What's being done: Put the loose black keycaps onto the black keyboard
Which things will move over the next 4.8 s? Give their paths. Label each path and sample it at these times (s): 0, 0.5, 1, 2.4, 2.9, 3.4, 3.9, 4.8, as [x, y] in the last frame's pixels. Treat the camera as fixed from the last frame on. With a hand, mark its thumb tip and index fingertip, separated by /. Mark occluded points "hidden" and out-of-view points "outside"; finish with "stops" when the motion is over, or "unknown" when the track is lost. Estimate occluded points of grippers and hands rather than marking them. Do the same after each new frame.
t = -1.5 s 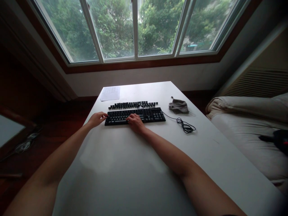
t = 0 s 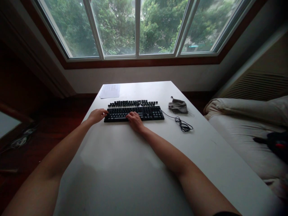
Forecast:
left hand: [107, 115]/[108, 114] [107, 114]/[109, 114] [110, 117]/[110, 114] [107, 114]/[108, 113] [107, 115]/[109, 112] [111, 118]/[110, 111] [112, 121]/[111, 113] [110, 106]/[110, 105]

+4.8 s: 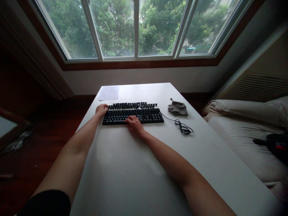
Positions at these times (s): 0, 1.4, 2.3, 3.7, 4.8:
black keycap: [108, 107] [106, 113] [107, 113] [106, 114] hidden
left hand: [108, 109]/[109, 108] [106, 114]/[107, 114] [106, 115]/[108, 115] [108, 115]/[109, 111] [111, 107]/[111, 107]

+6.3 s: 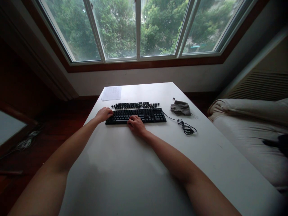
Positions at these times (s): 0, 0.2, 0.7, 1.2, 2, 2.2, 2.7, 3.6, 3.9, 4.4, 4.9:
black keycap: hidden hidden hidden hidden [116, 106] [116, 106] [115, 107] [116, 108] [121, 114] [124, 122] [122, 118]
left hand: [112, 115]/[113, 115] [112, 115]/[113, 114] [115, 119]/[115, 115] [112, 111]/[114, 110] [116, 109]/[116, 108] [115, 109]/[116, 108] [115, 109]/[115, 109] [116, 108]/[117, 107] [121, 115]/[122, 113] [126, 123]/[123, 122] [113, 124]/[113, 117]
right hand: [129, 124]/[128, 124] [129, 124]/[128, 125] [129, 125]/[128, 125] [129, 125]/[128, 125] [129, 124]/[128, 125] [129, 124]/[128, 125] [129, 125]/[128, 125] [129, 125]/[128, 125] [130, 122]/[128, 122] [127, 125]/[125, 123] [122, 120]/[122, 119]

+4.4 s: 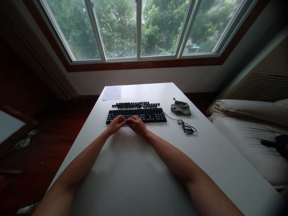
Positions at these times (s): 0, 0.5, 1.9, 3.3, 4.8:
black keycap: [125, 122] [123, 117] [114, 112] hidden hidden
black keycap: hidden hidden hidden [121, 107] [115, 113]
left hand: [127, 122]/[124, 121] [114, 124]/[114, 116] [112, 122]/[112, 114] [117, 120]/[116, 112] [117, 120]/[113, 113]
right hand: [128, 124]/[126, 122] [123, 119]/[123, 118] [113, 114]/[114, 113] [120, 109]/[121, 109] [116, 113]/[116, 113]

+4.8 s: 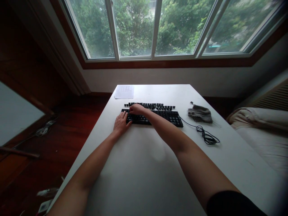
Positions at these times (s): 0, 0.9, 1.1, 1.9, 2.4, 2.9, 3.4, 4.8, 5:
black keycap: hidden hidden hidden [132, 105] [135, 108] [132, 111] [132, 112] [133, 112] hidden
left hand: [131, 121]/[128, 113] [134, 123]/[134, 113] [135, 123]/[134, 113] [135, 121]/[132, 113] [135, 121]/[132, 113] [135, 121]/[131, 113] [134, 121]/[131, 113] [134, 121]/[132, 113] [135, 122]/[135, 113]
right hand: [130, 113]/[131, 113] [139, 109]/[138, 109] [141, 107]/[141, 107] [134, 107]/[133, 106] [136, 111]/[135, 109] [134, 114]/[134, 113] [134, 114]/[133, 113] [134, 113]/[134, 113] [138, 107]/[138, 108]

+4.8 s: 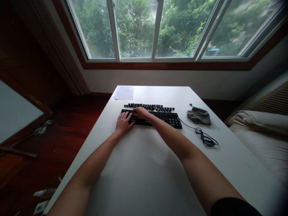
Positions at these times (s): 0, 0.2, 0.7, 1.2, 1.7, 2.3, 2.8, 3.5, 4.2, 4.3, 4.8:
black keycap: hidden hidden hidden hidden hidden hidden hidden [138, 107] [138, 108] [138, 110] [137, 113]
left hand: [134, 122]/[132, 114] [134, 122]/[134, 114] [134, 123]/[135, 114] [134, 123]/[134, 115] [134, 123]/[133, 114] [134, 123]/[133, 114] [136, 124]/[137, 116] stops
right hand: [134, 114]/[133, 114] [138, 108]/[137, 108] [136, 108]/[137, 106] [135, 108]/[135, 107] [137, 111]/[137, 111] [135, 115]/[135, 114] [139, 111]/[137, 111] [138, 109]/[138, 107] [138, 109]/[138, 108] [139, 112]/[139, 111] [138, 115]/[137, 114]

